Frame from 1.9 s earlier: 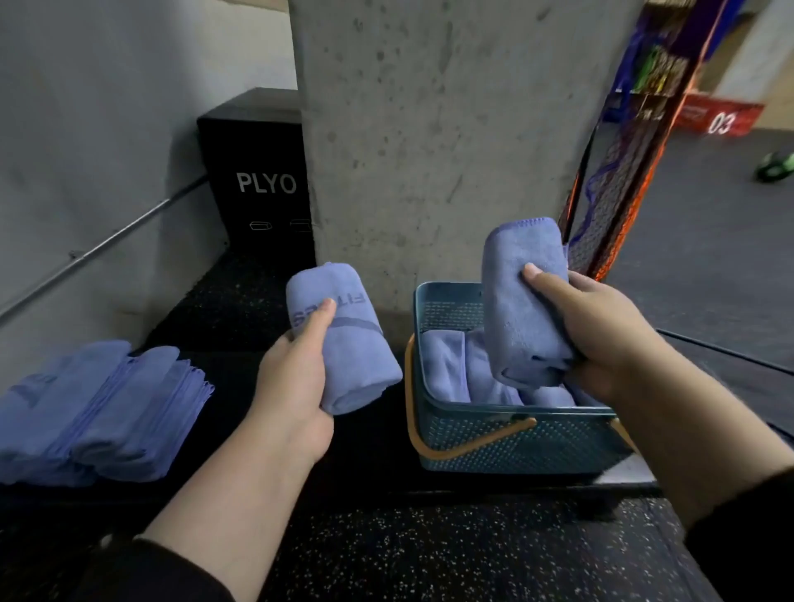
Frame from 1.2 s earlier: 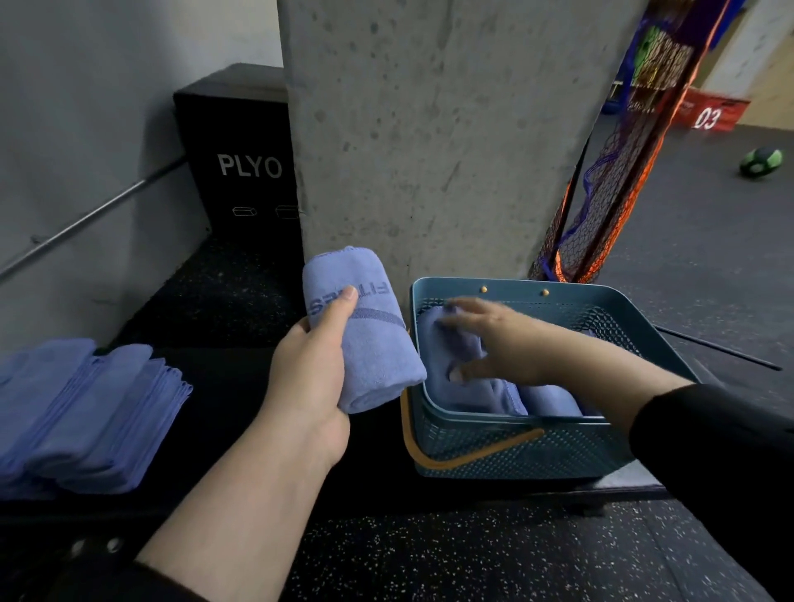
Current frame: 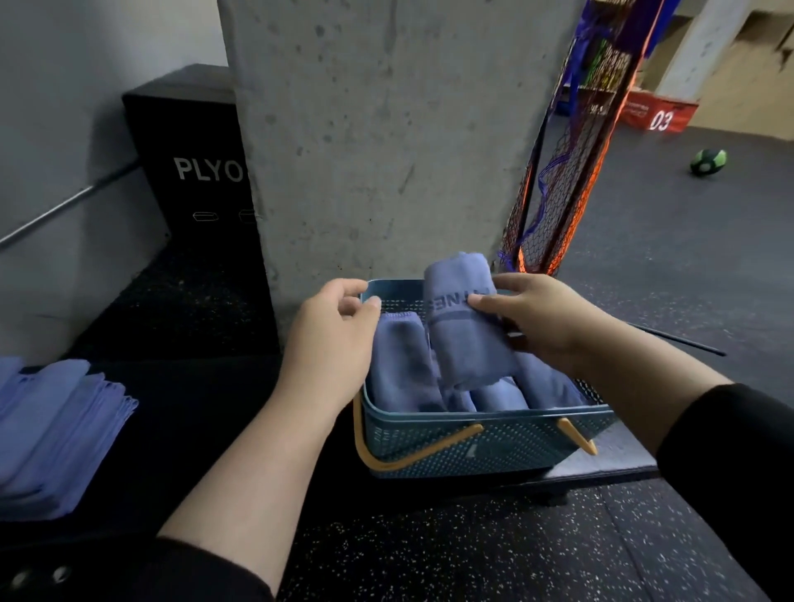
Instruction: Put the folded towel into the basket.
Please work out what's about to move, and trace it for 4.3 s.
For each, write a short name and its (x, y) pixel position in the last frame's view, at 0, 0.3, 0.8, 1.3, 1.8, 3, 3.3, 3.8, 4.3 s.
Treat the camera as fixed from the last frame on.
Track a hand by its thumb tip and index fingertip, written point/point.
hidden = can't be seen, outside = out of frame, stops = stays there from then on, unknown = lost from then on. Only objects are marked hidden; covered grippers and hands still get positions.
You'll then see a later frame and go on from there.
folded blue FITNESS towel: (468, 320) (462, 358) (460, 362) (477, 387) stops
folded blue towel: (7, 379) (7, 379) (7, 379) (7, 379) (7, 379) (16, 422) outside (16, 372) (227, 317)
folded blue towel: (41, 416) (41, 416) (41, 416) (41, 416) (41, 416) (59, 408) (49, 389) (123, 346) (426, 288)
left hand: (372, 293)/(374, 284) (377, 331)/(367, 319) (369, 336)/(366, 303) (92, 366)/(116, 351) outside outside/(16, 428) outside outside/(20, 366) (211, 293)/(230, 294)
right hand: (466, 298)/(462, 288) (454, 345)/(468, 348) (453, 374)/(445, 326) (177, 301)/(182, 320) outside/(60, 401) (37, 422)/(40, 443) (21, 397)/(53, 396) (94, 345)/(164, 298) (429, 280)/(449, 239)

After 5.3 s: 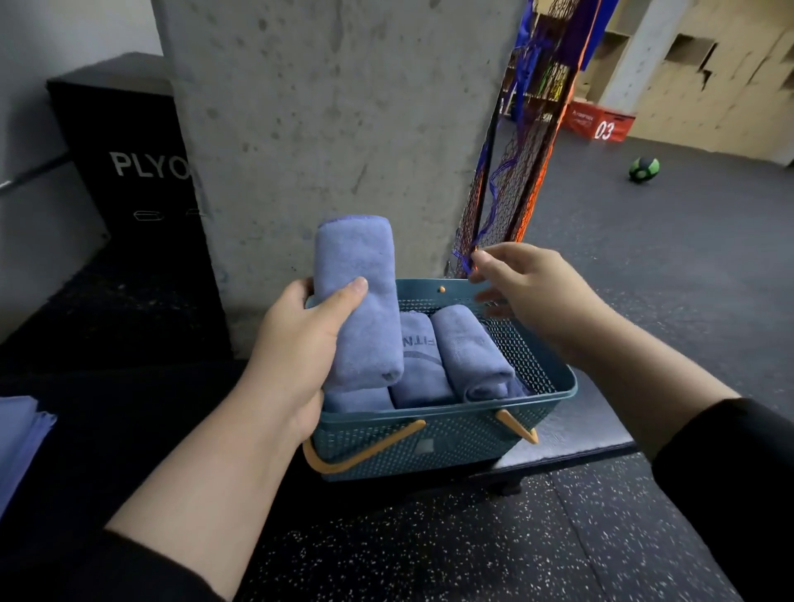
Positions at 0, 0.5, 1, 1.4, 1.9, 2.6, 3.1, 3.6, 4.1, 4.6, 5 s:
folded blue towel: (360, 304) (408, 307) (461, 365) (461, 365) (448, 338) (397, 329) (385, 318) (406, 319) (386, 306) (343, 356) (342, 359)
left hand: (365, 279)/(353, 282) (383, 304)/(406, 301) (386, 306)/(383, 290) (401, 356)/(407, 352) (410, 343)/(406, 300) (378, 288)/(408, 308) (370, 294)/(377, 286) (345, 271)/(375, 283) (328, 259)/(316, 241) (289, 307)/(296, 283) (311, 340)/(315, 316)
right hand: (474, 253)/(467, 264) (426, 299)/(419, 279) (513, 301)/(516, 305) (450, 348)/(461, 319) (488, 324)/(479, 328) (436, 292)/(410, 319) (401, 293)/(395, 304) (413, 300)/(403, 304) (390, 289)/(386, 279) (334, 343)/(328, 300) (338, 365)/(335, 310)

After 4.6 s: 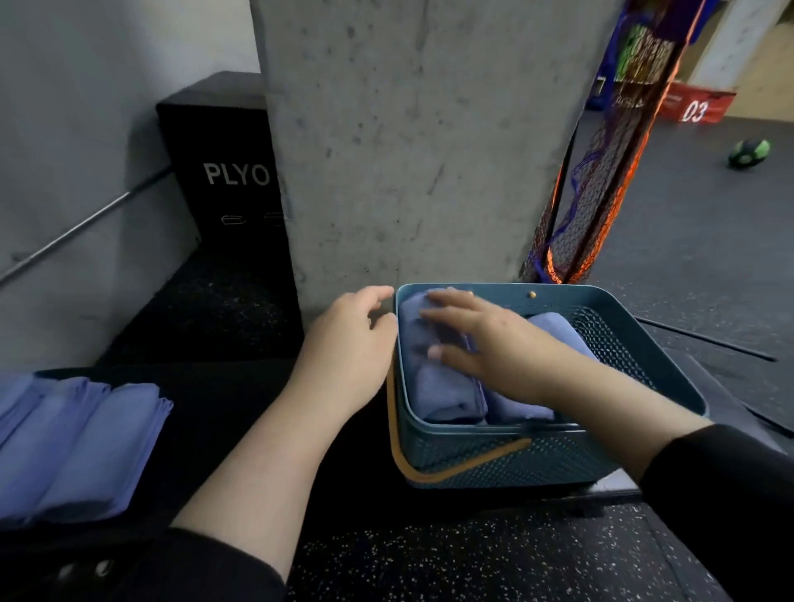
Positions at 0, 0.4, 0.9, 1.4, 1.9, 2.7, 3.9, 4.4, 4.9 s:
folded blue towel: (439, 364) (435, 366) (430, 351) stops
folded blue towel: (109, 449) (109, 449) (109, 449) (109, 449) (114, 458) (355, 348) (500, 355) stops
folded blue towel: (47, 447) (47, 447) (47, 447) (47, 447) (47, 447) (47, 447) (47, 447) (47, 447) (29, 444)
left hand: (389, 313)/(394, 289) (410, 347)/(410, 322) (232, 336)/(253, 307) (21, 484)/(39, 487) (57, 468)/(70, 459) (333, 305)/(347, 302) (369, 346)/(359, 309) outside outside
right hand: (430, 350)/(421, 305) (432, 373)/(425, 315) (353, 244)/(343, 258) (106, 449)/(148, 449) (114, 445)/(136, 455) (361, 348)/(386, 273) (507, 294)/(505, 294) (109, 439)/(119, 428) outside/(26, 442)

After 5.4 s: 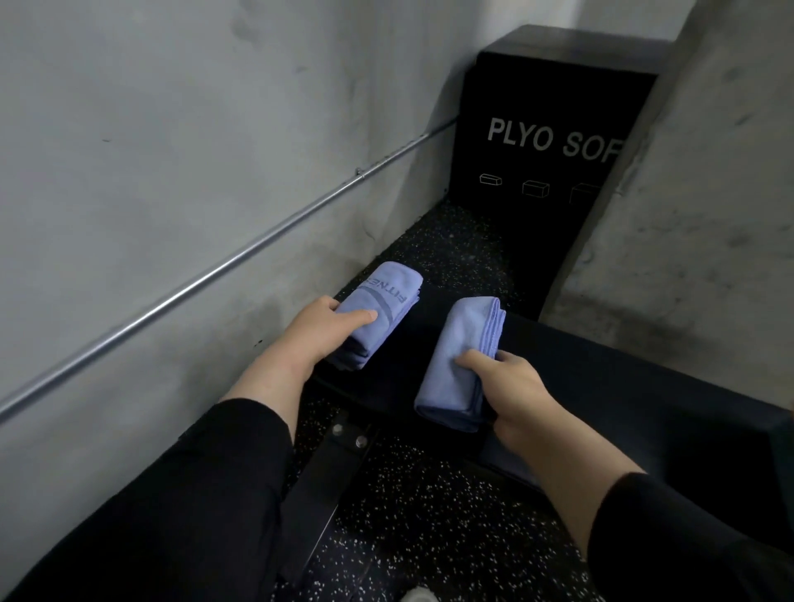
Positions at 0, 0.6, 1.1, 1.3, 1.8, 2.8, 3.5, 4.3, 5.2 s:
folded blue towel: (462, 361) outside outside outside outside hidden outside stops
folded blue FITNESS towel: (377, 308) (615, 339) outside outside outside outside outside outside outside
folded blue towel: (360, 354) (625, 419) outside outside outside stops
left hand: (374, 314)/(353, 316) (614, 341)/(585, 343) outside/(725, 466) outside/(711, 432) outside outside (695, 402)/(677, 403) (711, 325)/(713, 342) outside
right hand: (454, 359)/(457, 357) outside outside outside outside outside (784, 494)/(776, 456) outside outside

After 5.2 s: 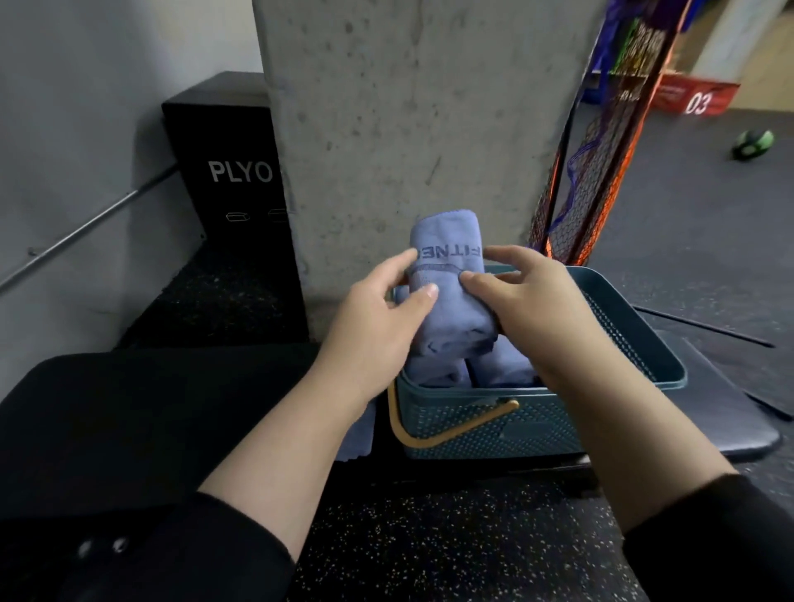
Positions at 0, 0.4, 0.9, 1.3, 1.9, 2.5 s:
folded blue FITNESS towel: (449, 282) (463, 311) (416, 311) stops
folded blue towel: (359, 434) (359, 434) (359, 434) (359, 434) (295, 375) (395, 373)
left hand: (432, 283)/(416, 247) (446, 325)/(448, 301) (292, 348)/(297, 356) (310, 393)/(305, 398) (286, 376)/(299, 375) (351, 327)/(359, 358)
right hand: (461, 275)/(471, 253) (472, 305)/(460, 296) (408, 291)/(384, 289) unknown

